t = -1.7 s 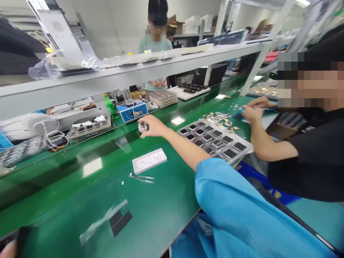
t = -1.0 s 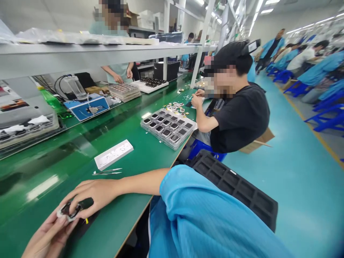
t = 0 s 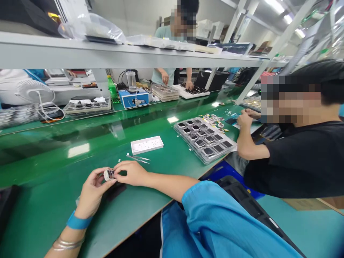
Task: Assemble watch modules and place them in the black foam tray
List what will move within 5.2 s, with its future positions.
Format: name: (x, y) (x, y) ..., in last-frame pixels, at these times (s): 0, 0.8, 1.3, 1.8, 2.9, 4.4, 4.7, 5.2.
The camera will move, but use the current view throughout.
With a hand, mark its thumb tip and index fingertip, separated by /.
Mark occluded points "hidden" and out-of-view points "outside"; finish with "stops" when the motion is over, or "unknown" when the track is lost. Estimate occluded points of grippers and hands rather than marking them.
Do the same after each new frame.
silver smartwatch module with yellow battery: (109, 175) (106, 175) (105, 174) (113, 181) (116, 182) (105, 183) stops
left hand: (116, 179)/(108, 169) (108, 179)/(106, 166) (104, 179)/(102, 167) (113, 184)/(114, 172) (119, 177)/(119, 174) (107, 176)/(108, 175) stops
right hand: (115, 176)/(114, 178) (141, 144)/(138, 145) (116, 179)/(116, 172) (115, 174)/(113, 167) (115, 173)/(111, 165) (114, 177)/(116, 179) (117, 181)/(117, 181) (115, 182)/(115, 184)

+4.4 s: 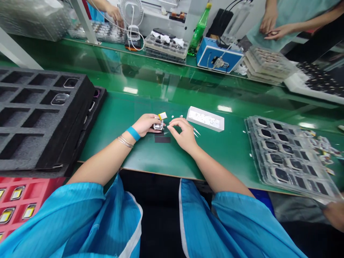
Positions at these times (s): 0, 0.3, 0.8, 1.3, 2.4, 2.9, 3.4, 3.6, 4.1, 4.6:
silver smartwatch module with yellow battery: (158, 125) (157, 125) (157, 125) (162, 131) (164, 130) (166, 129) (164, 125) (165, 124) (168, 126) (165, 123)
left hand: (162, 122)/(163, 121) (161, 122)/(162, 120) (161, 122)/(162, 121) (167, 127)/(166, 126) (169, 127)/(166, 125) (170, 130)/(170, 125) (166, 124)/(169, 120) (168, 126)/(170, 119) (173, 129)/(174, 125) (169, 123)/(170, 118)
right hand: (168, 126)/(169, 128) (163, 130)/(164, 131) (165, 131)/(165, 132) (168, 129)/(170, 130) (167, 126)/(171, 120) (171, 123)/(171, 124) (167, 126)/(163, 128) (167, 127)/(166, 121) (166, 133)/(164, 118) (166, 128)/(167, 114)

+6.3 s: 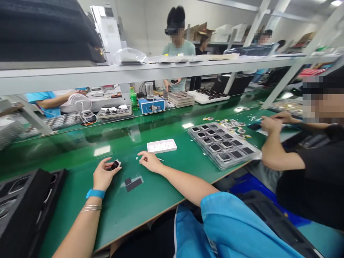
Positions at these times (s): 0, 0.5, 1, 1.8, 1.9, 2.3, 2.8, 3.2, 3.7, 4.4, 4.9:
silver smartwatch module with yellow battery: (115, 165) (117, 165) (117, 166) (122, 165) (122, 165) (122, 165) (114, 162) (106, 163) (98, 162) (123, 165) (122, 165)
left hand: (121, 166)/(113, 158) (122, 166)/(113, 159) (122, 166)/(114, 159) (127, 166)/(118, 159) (127, 166)/(117, 159) (127, 168)/(119, 158) (120, 166)/(111, 158) (113, 165)/(102, 160) (105, 163)/(94, 160) (127, 169)/(119, 160) (126, 169)/(121, 161)
right hand: (141, 161)/(138, 157) (140, 162)/(137, 158) (140, 162)/(137, 159) (140, 161)/(137, 159) (140, 160)/(138, 158) (140, 162)/(137, 160) (138, 164)/(138, 163) (138, 164)/(138, 162) (138, 164)/(138, 163) (138, 175)/(130, 166) (139, 179)/(131, 171)

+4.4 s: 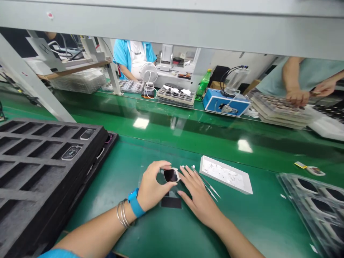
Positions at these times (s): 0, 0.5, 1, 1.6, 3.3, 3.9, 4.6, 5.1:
silver smartwatch module with yellow battery: (171, 175) (172, 178) (170, 174) (146, 148) hidden (51, 180) stops
silver smartwatch module with yellow battery: (316, 171) (316, 171) (316, 171) (316, 171) (316, 171) (279, 162) (240, 145) (177, 178)
left hand: (172, 180)/(169, 165) (173, 182)/(173, 170) (169, 178)/(168, 164) (149, 153)/(140, 142) (175, 188)/(181, 171) (179, 200)/(183, 177) (187, 189)/(187, 172) (175, 177)/(181, 174)
right hand: (178, 191)/(174, 173) (177, 195)/(171, 177) (175, 196)/(172, 178) (174, 194)/(172, 176) (243, 153)/(245, 144) (270, 147)/(274, 162) (240, 151)/(239, 149) (181, 189)/(177, 191)

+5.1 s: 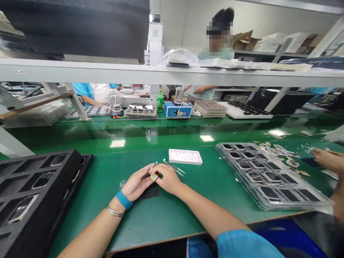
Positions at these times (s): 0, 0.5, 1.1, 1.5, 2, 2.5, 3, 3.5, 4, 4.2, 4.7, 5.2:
left hand: (149, 169)/(153, 165) (150, 171)/(151, 162) (152, 174)/(145, 164) (153, 175)/(145, 165) (153, 175)/(145, 166) (154, 175)/(146, 166) (155, 176)/(147, 166) (154, 176)/(146, 165) stops
right hand: (155, 176)/(151, 177) (155, 174)/(152, 173) (150, 175)/(149, 175) (151, 175)/(150, 175) (151, 175)/(149, 175) (150, 176)/(149, 176) (150, 177)/(149, 177) (158, 171)/(158, 173) (181, 152)/(178, 153) (162, 162)/(161, 162) (154, 171)/(154, 170) (150, 173)/(153, 169)

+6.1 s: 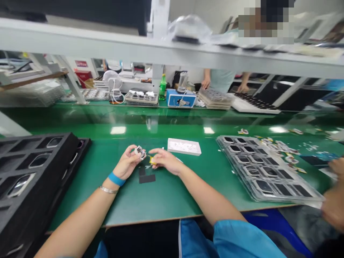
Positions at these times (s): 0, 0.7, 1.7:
silver smartwatch module with yellow battery: (140, 153) (150, 164) (136, 164)
left hand: (142, 155)/(137, 149) (153, 163)/(154, 159) (142, 162)/(142, 158)
right hand: (150, 162)/(148, 157) (150, 156)/(149, 154) (145, 172)/(144, 173)

